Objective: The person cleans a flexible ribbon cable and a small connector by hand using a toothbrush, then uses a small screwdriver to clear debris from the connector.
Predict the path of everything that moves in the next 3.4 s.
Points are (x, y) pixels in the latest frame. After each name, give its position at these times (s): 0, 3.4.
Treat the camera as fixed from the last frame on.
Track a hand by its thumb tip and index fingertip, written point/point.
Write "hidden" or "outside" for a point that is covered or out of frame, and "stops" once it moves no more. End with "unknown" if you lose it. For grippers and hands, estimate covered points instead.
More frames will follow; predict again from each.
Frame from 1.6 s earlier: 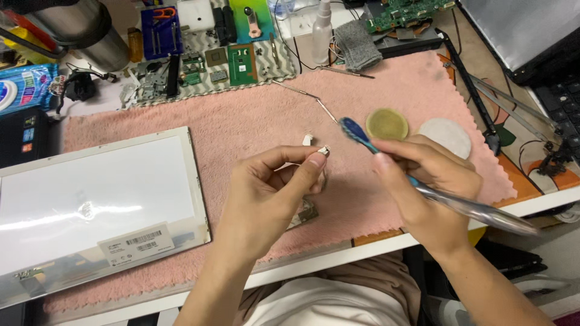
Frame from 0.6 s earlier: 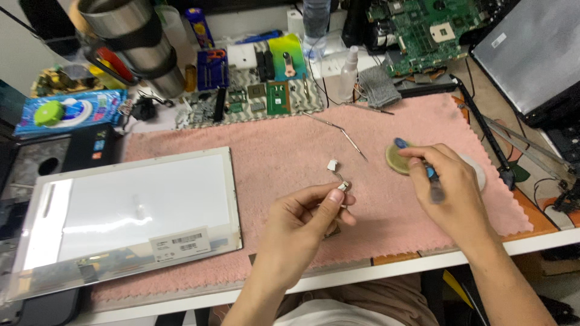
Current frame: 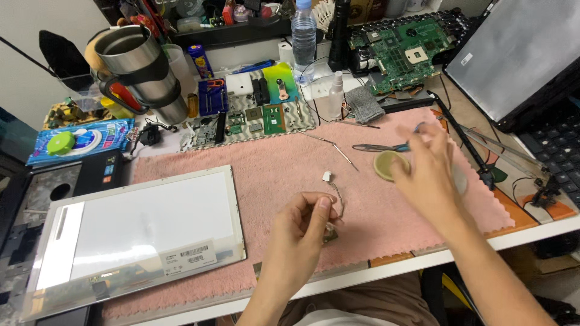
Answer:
right hand: (390, 167)/(398, 132) (376, 147)/(369, 132)

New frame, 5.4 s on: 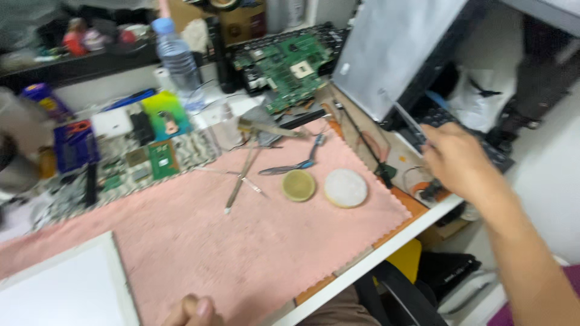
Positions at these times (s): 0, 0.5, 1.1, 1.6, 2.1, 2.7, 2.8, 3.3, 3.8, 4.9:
metal laptop hinge with long arm: (415, 127) (238, 228) (207, 244) (218, 253) (209, 252) (233, 224) (241, 213) (221, 253) (190, 262) (115, 258)
metal laptop hinge with long arm: (413, 130) (242, 227) (210, 249) (219, 256) (208, 254) (221, 249) (218, 242) (211, 240) stops
small clear spray bottle: (227, 127) (227, 127) (227, 127) (227, 127) (227, 127) (227, 127) (227, 127) (227, 127) (227, 127) (215, 265)
grey flexible ribbon cable: (245, 168) (245, 168) (239, 172) (256, 154) (237, 158) stops
right hand: (424, 150)/(418, 128) (261, 259)/(233, 229) (239, 163)/(240, 155) (255, 141)/(250, 135) (286, 196)/(278, 188) (258, 248)/(247, 234) (267, 238)/(258, 224) (248, 279)/(237, 265) (268, 243)/(261, 232) (204, 273)/(186, 256)

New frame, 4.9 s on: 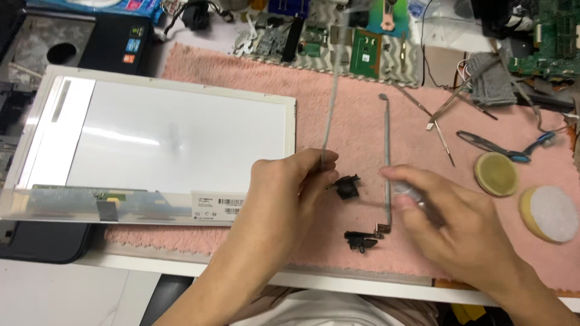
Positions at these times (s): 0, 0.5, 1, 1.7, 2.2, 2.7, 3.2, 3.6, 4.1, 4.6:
blue and grey toothbrush: (507, 154) (507, 154) (507, 154) (507, 154) (507, 154) (514, 152) outside outside outside outside
metal laptop hinge with long arm: (328, 127) (328, 116) (306, 109) (328, 112) (343, 125) (335, 98) (338, 148) (343, 173) (381, 263) (353, 260)
small clear spray bottle: (412, 197) (400, 192) (400, 244) (487, 177) (514, 36) (505, 56) stops
left hand: (332, 174)/(335, 161) (329, 170)/(331, 149) (319, 154)/(322, 125) (331, 163)/(333, 144) (339, 172)/(344, 161) (354, 169)/(365, 182) (374, 196)/(397, 179) (397, 219)/(407, 194) (414, 227)/(429, 205) (431, 245)/(436, 223)
right hand: (403, 199)/(391, 171) (394, 203)/(379, 173) (400, 251)/(380, 226) (478, 179)/(467, 147) (490, 29)/(504, 19) (520, 150)/(510, 138) outside outside (522, 255)/(560, 269) (497, 262)/(554, 293)

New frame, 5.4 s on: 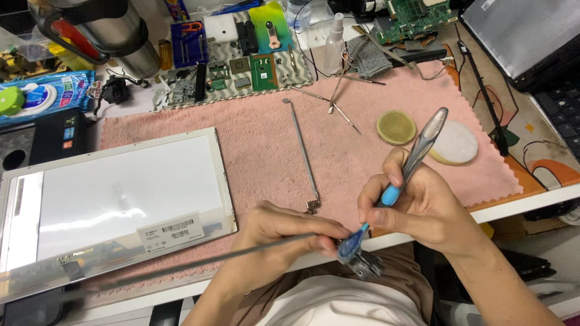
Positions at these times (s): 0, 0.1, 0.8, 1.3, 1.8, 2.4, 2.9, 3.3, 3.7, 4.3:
blue and grey toothbrush: (399, 184) (412, 186) (408, 181) (413, 173) (425, 179) (424, 187) (425, 183) (425, 174) (405, 188) (388, 189)
metal laptop hinge with long arm: (249, 251) (248, 253) (249, 254) (249, 252) (264, 236) (260, 228) (252, 228) (252, 228) (260, 231) (258, 242)
left hand: (334, 244)/(344, 236) (326, 239)/(335, 241) (314, 231)/(327, 240) (301, 226)/(320, 233) (318, 217)/(330, 196) (311, 209)/(325, 194) (306, 206)/(317, 190) (298, 206)/(311, 192) (293, 217)/(302, 207) (290, 236)/(298, 231)
right hand: (376, 218)/(405, 188) (383, 218)/(414, 187) (383, 217)/(418, 188) (380, 208)/(415, 181) (374, 205)/(410, 186) (373, 209)/(413, 193) (377, 207)/(416, 190) (382, 203)/(415, 190) (381, 214)/(403, 202) (375, 208)/(391, 203)

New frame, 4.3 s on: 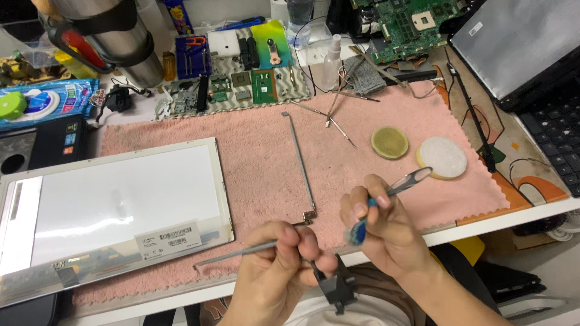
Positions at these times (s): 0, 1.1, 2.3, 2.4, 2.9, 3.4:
blue and grey toothbrush: (382, 197) (375, 223) (440, 196) (439, 192) (422, 218) (421, 229)
metal laptop hinge with long arm: (256, 248) (269, 253) (283, 169) (276, 164) (287, 166) (289, 168)
left hand: (287, 243)/(295, 238) (307, 254)/(314, 250) (288, 192)/(287, 204) (282, 188)/(282, 203) (301, 203)/(323, 203) (305, 208)/(329, 211)
right hand: (370, 216)/(385, 212) (372, 246)/(382, 233) (397, 181)/(393, 180) (394, 182)/(391, 178) (370, 210)/(372, 218) (367, 224)/(372, 226)

